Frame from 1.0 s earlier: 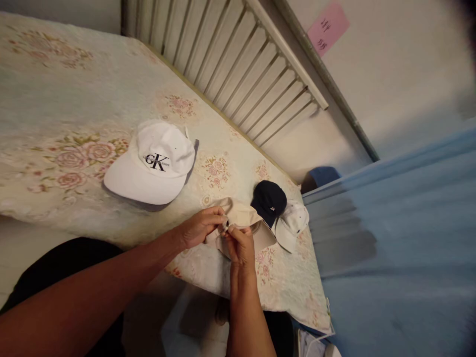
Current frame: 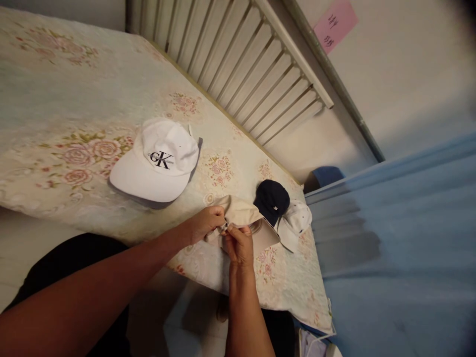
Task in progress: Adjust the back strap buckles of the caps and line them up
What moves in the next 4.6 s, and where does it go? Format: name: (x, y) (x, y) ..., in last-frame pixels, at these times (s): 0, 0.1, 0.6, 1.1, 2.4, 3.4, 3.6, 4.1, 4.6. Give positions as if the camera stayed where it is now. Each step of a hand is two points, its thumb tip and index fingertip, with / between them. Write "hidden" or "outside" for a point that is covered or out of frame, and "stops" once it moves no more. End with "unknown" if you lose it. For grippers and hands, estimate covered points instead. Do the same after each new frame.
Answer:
left hand: (224, 224)/(219, 222) (223, 223)/(219, 222) (227, 222)/(220, 222) (224, 226)/(218, 223) (228, 221)/(226, 219) stops

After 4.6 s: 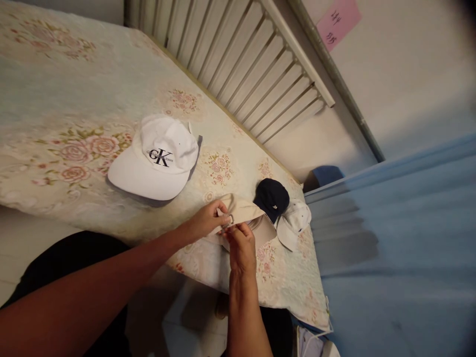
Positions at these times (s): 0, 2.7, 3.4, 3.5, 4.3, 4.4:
beige baseball cap: (245, 216) (241, 215) (237, 229) (236, 228) stops
left hand: (231, 219)/(227, 214) (206, 207)/(207, 206) (201, 211)/(199, 205) stops
right hand: (230, 225)/(230, 223) (213, 226)/(215, 210) (215, 261)/(216, 242) (220, 270)/(218, 252) unknown

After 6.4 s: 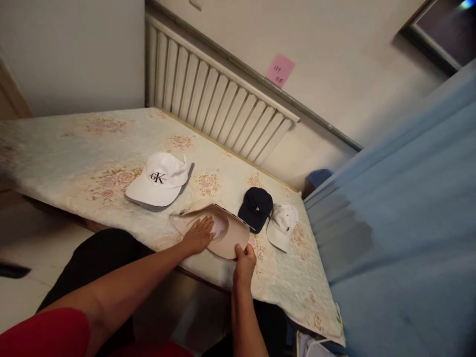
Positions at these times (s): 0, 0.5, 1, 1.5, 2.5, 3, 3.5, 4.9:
beige baseball cap: (217, 228) (213, 229) (214, 227) (222, 227) (220, 229) (222, 229) (227, 231) (228, 230)
left hand: (214, 234)/(214, 222) (212, 237)/(214, 222) (214, 236)/(215, 226) (217, 242)/(219, 229) (213, 243)/(217, 231) (206, 239)/(207, 224) (210, 252)/(211, 234) (206, 261)/(205, 259)
right hand: (238, 246)/(238, 251) (227, 250)/(229, 247) (219, 243)/(211, 251) (231, 245)/(225, 255) (223, 248)/(221, 245) (227, 248)/(226, 246) (231, 246)/(229, 248) (233, 244)/(225, 256)

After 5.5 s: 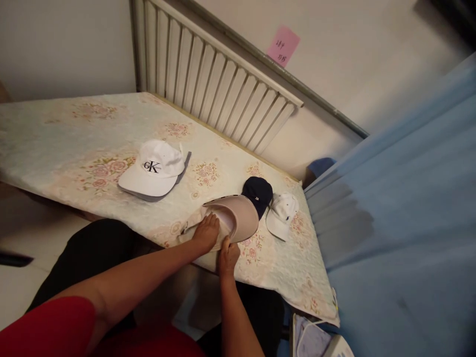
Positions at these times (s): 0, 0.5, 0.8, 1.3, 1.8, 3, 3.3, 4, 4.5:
left hand: (217, 229)/(218, 220) (220, 234)/(220, 219) (220, 235)/(220, 220) (220, 235)/(220, 221) (219, 235)/(219, 221) (220, 236)/(220, 221) (219, 236)/(219, 221) (218, 238)/(219, 223) (205, 229)/(207, 217)
right hand: (229, 236)/(220, 247) (228, 236)/(220, 244) (228, 237)/(221, 245) (231, 234)/(226, 238) (230, 237)/(224, 241) (228, 237)/(224, 243) (229, 235)/(225, 241) (231, 235)/(227, 238) (230, 236)/(225, 241)

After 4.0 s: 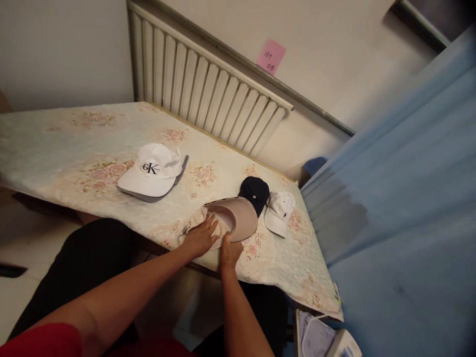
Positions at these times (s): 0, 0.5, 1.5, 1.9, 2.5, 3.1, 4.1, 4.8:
left hand: (217, 236)/(218, 221) (203, 227)/(205, 216) (217, 237)/(220, 223) (212, 231)/(213, 218) (204, 229)/(207, 215) (211, 231)/(221, 222) (201, 236)/(207, 231) (184, 226)/(183, 224)
right hand: (229, 232)/(226, 236) (228, 233)/(224, 239) (229, 232)/(222, 240) (229, 232)/(221, 242) (227, 232)/(221, 242) (228, 228)/(225, 233) (230, 226)/(226, 232) (237, 221)/(234, 227)

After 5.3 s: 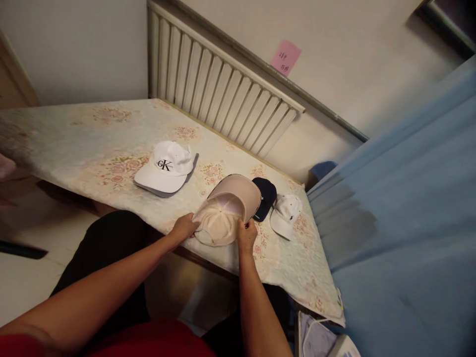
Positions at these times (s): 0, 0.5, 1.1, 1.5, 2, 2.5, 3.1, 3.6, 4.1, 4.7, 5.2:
beige baseball cap: (226, 209) (225, 210) (226, 212) (226, 208) (228, 212) (230, 214) (228, 223) (227, 234) (233, 226) (237, 226) (234, 230)
right hand: (242, 219)/(241, 221) (228, 233)/(230, 226) (229, 234)/(233, 227) (233, 236)/(235, 226) (234, 240)/(235, 233) (236, 246)/(241, 237) (219, 246)/(215, 238) (214, 247)/(208, 237) (226, 230)/(222, 224) (210, 221)/(203, 221) unknown

